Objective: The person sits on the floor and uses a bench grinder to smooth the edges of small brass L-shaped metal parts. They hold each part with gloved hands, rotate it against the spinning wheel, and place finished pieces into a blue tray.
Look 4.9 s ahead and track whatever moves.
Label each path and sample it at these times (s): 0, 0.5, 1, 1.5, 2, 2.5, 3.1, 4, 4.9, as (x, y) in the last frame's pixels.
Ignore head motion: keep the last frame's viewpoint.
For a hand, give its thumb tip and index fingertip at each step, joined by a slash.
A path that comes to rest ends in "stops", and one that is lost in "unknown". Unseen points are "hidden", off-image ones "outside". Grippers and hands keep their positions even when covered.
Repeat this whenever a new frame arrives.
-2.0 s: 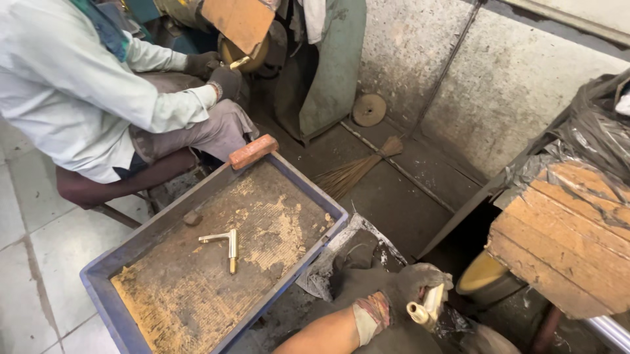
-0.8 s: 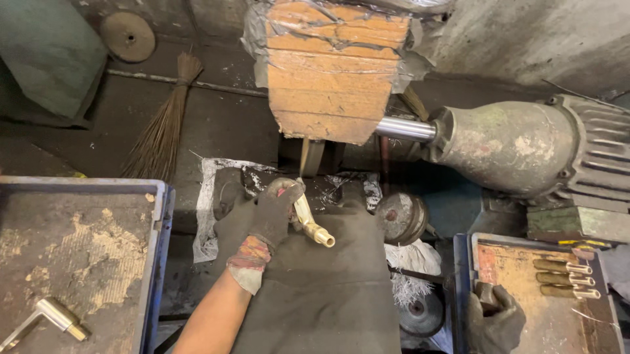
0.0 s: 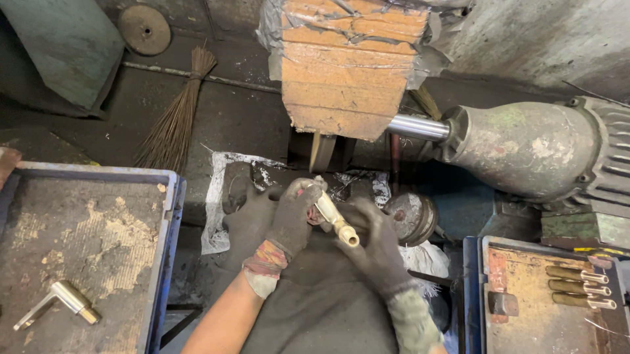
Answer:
brass L-shaped handle: (336, 218) (332, 188) (333, 181) (333, 176) (336, 177) (336, 181) (340, 184) (331, 174) (320, 174)
left hand: (315, 189)/(322, 188) (305, 175)/(320, 184) (306, 175)/(318, 179) (302, 174)/(313, 178) (305, 177)/(314, 181) (302, 174)/(313, 180) (301, 182)/(305, 187) (309, 187)/(313, 169) (292, 168)/(295, 175)
right hand: (336, 237)/(366, 202) (334, 196)/(343, 173) (333, 183)/(341, 172) (331, 177)/(340, 169) (335, 174)/(341, 171) (338, 174)/(342, 174) (332, 201)/(348, 177) (321, 183)/(334, 162) (319, 178)/(336, 153)

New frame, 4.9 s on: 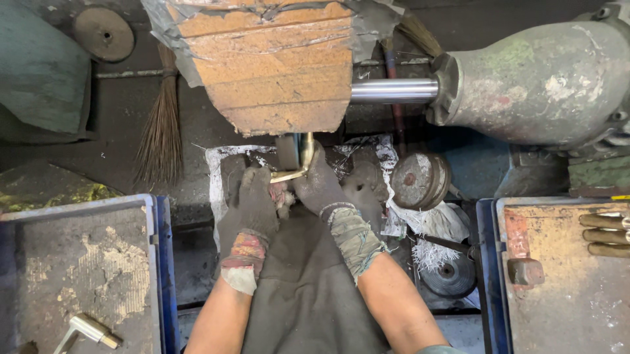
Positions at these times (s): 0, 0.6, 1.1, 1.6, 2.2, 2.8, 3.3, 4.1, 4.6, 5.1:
brass L-shaped handle: (299, 167) (316, 168) (325, 227) (303, 176) (306, 167) (303, 175) (305, 172) (311, 168) (312, 166) (316, 166)
left hand: (264, 169)/(271, 175) (272, 163)/(281, 169) (263, 201)/(269, 195) (263, 171)/(272, 171) (274, 162)/(280, 169) (261, 175)/(272, 175) (265, 169)/(273, 173) (271, 161)/(282, 171) (273, 160)/(286, 179) (282, 166)/(292, 179)
right hand: (301, 171)/(315, 138) (304, 183)/(322, 155) (312, 232)/(339, 191) (293, 189)/(318, 148) (298, 175)/(317, 143) (301, 183)/(318, 145) (299, 182)/(318, 147) (305, 177)/(323, 149) (305, 174)/(322, 158) (307, 173)/(328, 158)

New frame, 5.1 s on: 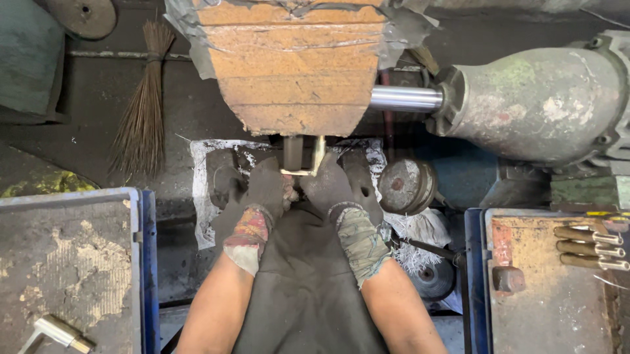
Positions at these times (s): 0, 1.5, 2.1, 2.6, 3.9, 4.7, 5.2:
brass L-shaped handle: (311, 169) (337, 285) (337, 274) (322, 199) (308, 174) (313, 182) (324, 179)
left hand: (276, 167)/(285, 181) (359, 240)/(355, 214) (344, 222)/(347, 207) (281, 182)/(287, 188) (270, 166)/(272, 172) (268, 171)/(287, 180) (284, 171)/(304, 177)
right hand: (303, 176)/(324, 162) (315, 301)/(377, 251) (315, 285)/(347, 260) (328, 213)/(332, 193) (314, 169)/(311, 164) (318, 200)/(326, 181) (326, 182)/(332, 167)

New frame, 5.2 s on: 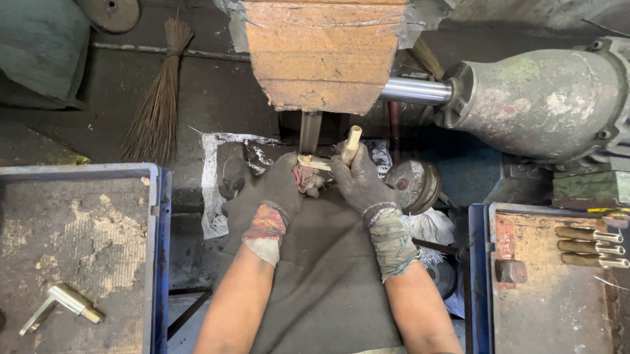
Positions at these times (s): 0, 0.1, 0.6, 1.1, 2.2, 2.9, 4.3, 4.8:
brass L-shaped handle: (334, 161) (334, 160) (337, 155) (330, 214) (318, 164) (317, 230) (325, 223) (328, 221)
left hand: (295, 153)/(314, 160) (297, 154)/(314, 159) (303, 156)/(315, 157) (301, 162)/(316, 172) (296, 160)/(305, 164) (309, 176)/(331, 177) (314, 173)/(337, 173) (325, 175)/(343, 175)
right hand: (335, 163)/(342, 150) (336, 167)/(337, 153) (336, 153)/(341, 155) (325, 237)/(329, 220) (316, 159)/(314, 152) (306, 256)/(325, 226) (315, 255)/(372, 226) (312, 252)/(376, 215)

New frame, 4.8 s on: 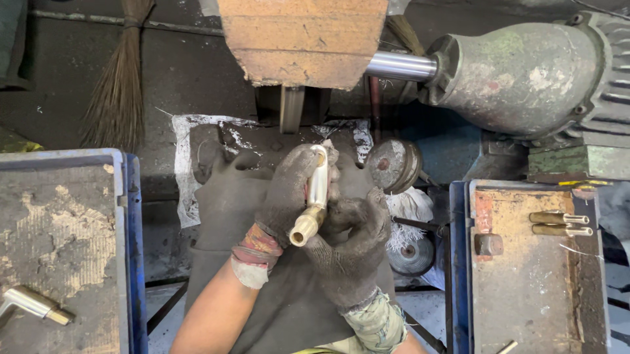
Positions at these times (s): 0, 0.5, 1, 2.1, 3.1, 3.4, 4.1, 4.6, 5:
brass L-shaped handle: (315, 202) (316, 196) (317, 181) (283, 142) (291, 137) (287, 138) (301, 142) (290, 134) (297, 134)
left hand: (311, 154)/(330, 154) (307, 152)/(323, 151) (290, 145)/(298, 135) (248, 122)/(260, 134) (255, 132)/(253, 136) (250, 126)/(256, 132) (258, 126)/(270, 142) (245, 120)/(262, 133) (254, 122)/(270, 136)
right hand: (299, 234)/(366, 194) (296, 231)/(371, 189) (335, 198)/(328, 175) (303, 120)/(295, 123) (310, 144)/(302, 121) (301, 124)/(296, 119) (304, 136)/(308, 127) (304, 118)/(304, 111) (307, 119)/(312, 114)

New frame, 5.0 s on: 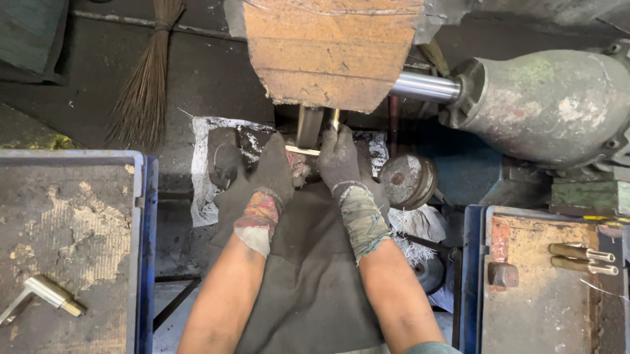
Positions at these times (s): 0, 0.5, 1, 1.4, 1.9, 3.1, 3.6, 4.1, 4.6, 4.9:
brass L-shaped handle: (317, 148) (335, 172) (326, 225) (271, 231) (110, 276) outside outside hidden hidden hidden
brass L-shaped handle: (38, 289) (38, 289) (38, 289) (38, 289) (38, 289) (38, 289) (38, 289) (38, 289) (54, 297) (84, 283)
left hand: (276, 134)/(290, 149) (288, 138)/(305, 159) (287, 147)/(306, 158) (209, 277)/(195, 247) (73, 294)/(83, 290) outside outside (95, 291)/(84, 305) (38, 313)/(55, 316) (98, 306)/(88, 291)
right hand: (329, 134)/(333, 129) (334, 184)/(339, 161) (314, 243)/(329, 229) (267, 255)/(281, 237) (231, 269)/(231, 234) (258, 240)/(257, 221) (260, 239)/(258, 219) (250, 245)/(247, 228) (247, 246)/(245, 231) (240, 255)/(240, 227)

